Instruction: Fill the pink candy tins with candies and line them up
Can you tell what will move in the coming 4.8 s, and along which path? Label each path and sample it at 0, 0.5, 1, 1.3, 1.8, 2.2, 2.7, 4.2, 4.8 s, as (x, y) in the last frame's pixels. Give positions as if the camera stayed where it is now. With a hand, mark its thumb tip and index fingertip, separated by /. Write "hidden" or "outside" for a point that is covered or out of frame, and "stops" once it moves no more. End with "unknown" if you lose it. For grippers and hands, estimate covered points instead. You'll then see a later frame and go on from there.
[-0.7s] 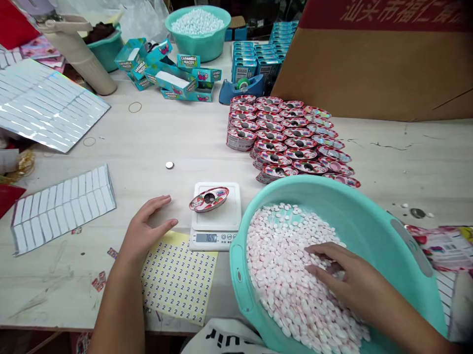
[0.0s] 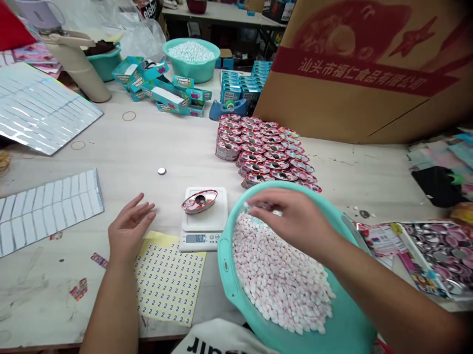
left hand: (157, 213)/(150, 204) (159, 212)/(155, 207) (159, 214)/(154, 207) (159, 213)/(154, 206) (159, 213)/(154, 206) (163, 214)/(161, 206) (213, 238)/(217, 227) (249, 267)/(249, 271) unknown
right hand: (250, 209)/(246, 208) (204, 197)/(195, 202) (200, 202)/(190, 201) (200, 202)/(187, 195) (240, 198)/(219, 197) (284, 275)/(270, 247) (282, 263)/(277, 264) (296, 242)/(290, 236) (293, 240)/(291, 236)

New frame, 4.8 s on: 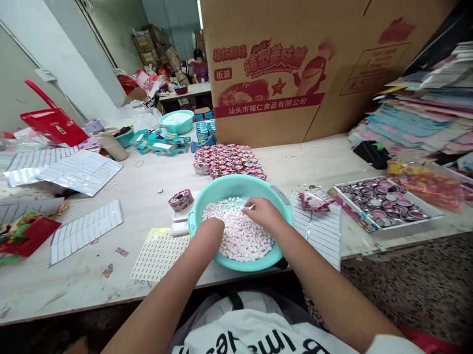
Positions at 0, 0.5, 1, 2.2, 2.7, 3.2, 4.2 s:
right hand: (243, 210)/(244, 210) (243, 216)/(244, 214) (249, 218)/(249, 214) (248, 204)/(252, 207) (247, 207)/(251, 210) (236, 229)/(232, 225) (181, 195)/(177, 200)

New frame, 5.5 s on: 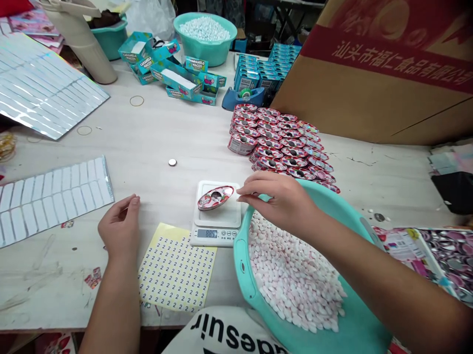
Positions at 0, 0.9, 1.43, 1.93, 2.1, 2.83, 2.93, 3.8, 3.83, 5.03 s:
pink candy tin: (215, 199) (221, 189) (243, 150) (239, 151) stops
pink candy tin: (399, 246) (399, 246) (387, 238) (387, 239) (419, 246) (296, 225) (295, 224) (289, 220) (289, 221) (298, 247)
left hand: (138, 199)/(134, 195) (226, 196)/(227, 182) (248, 154)/(245, 151) unknown
right hand: (241, 195)/(235, 198) (408, 241)/(400, 228) (364, 247)/(373, 222) (388, 248)/(377, 226) (420, 257)/(424, 233) (294, 250)/(285, 220) (285, 260)/(272, 233) (272, 230)/(251, 237) (271, 229)/(249, 237) (382, 225)/(369, 228)

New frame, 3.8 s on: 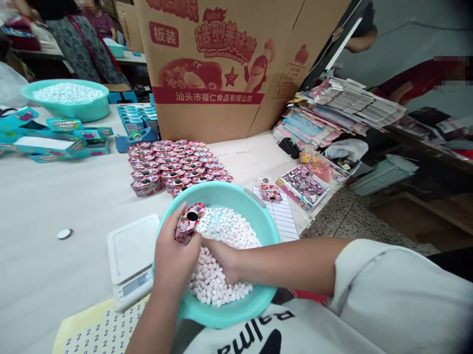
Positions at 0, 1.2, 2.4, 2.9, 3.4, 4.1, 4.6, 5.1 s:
pink candy tin: (190, 222) (207, 237) (204, 240) (204, 236) (204, 235) (193, 232) (199, 233) (206, 236)
left hand: (196, 230)/(186, 203) (210, 246)/(209, 222) (211, 242)/(207, 222) (208, 241)/(209, 219) (208, 240)/(208, 216) (202, 236)/(193, 213) (197, 243)/(199, 221) (199, 247)/(208, 226)
right hand: (196, 235)/(182, 256) (231, 192)/(227, 198) (223, 198)/(203, 203) (216, 228)/(207, 218) (212, 241)/(206, 233) (220, 262)/(206, 230) (220, 263)/(213, 257) (212, 235)/(201, 232)

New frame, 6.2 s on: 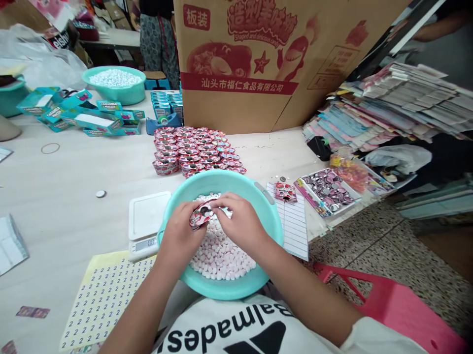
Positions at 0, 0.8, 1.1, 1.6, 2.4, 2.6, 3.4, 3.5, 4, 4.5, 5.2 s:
pink candy tin: (166, 166) (139, 210) (145, 209) stops
pink candy tin: (204, 211) (139, 210) (145, 209) stops
left hand: (202, 220)/(206, 204) (146, 215)/(139, 199) (142, 215)/(133, 192) (93, 213)/(80, 198) (133, 211)/(136, 207) (136, 209)/(139, 208) (127, 208)/(130, 203) (126, 208)/(129, 203) (126, 208)/(129, 204) (141, 213)/(139, 200) (126, 206)/(126, 199)
right hand: (216, 206)/(207, 206) (254, 212)/(243, 211) (243, 216)/(237, 214) (234, 239)/(228, 215) (220, 222)/(220, 231) (179, 202)/(177, 205) (139, 205)/(127, 206) (138, 205)/(126, 204) (138, 192)/(133, 190) (215, 214)/(215, 215) (208, 222)/(205, 220)

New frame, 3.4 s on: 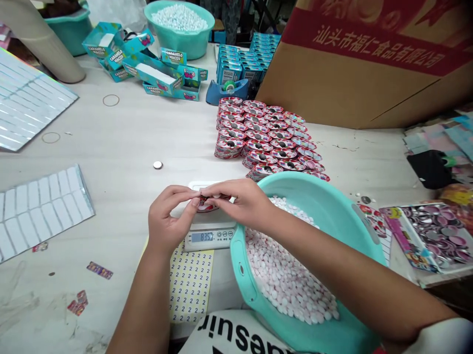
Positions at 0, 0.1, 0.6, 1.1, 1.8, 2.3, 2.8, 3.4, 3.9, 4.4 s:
left hand: (197, 200)/(202, 195) (196, 200)/(202, 196) (197, 201)/(202, 198) (209, 209)/(209, 192) (193, 196)/(194, 186) (190, 196)/(192, 187) (193, 198)/(194, 188) (209, 209)/(207, 188) (202, 211)/(208, 193) (204, 212)/(206, 190)
right hand: (210, 200)/(196, 197) (209, 199)/(197, 195) (222, 189)/(213, 183) (298, 236)/(290, 232) (302, 253)/(291, 243) (205, 193)/(196, 192) (213, 201)/(203, 199) (269, 255)/(252, 234) outside outside

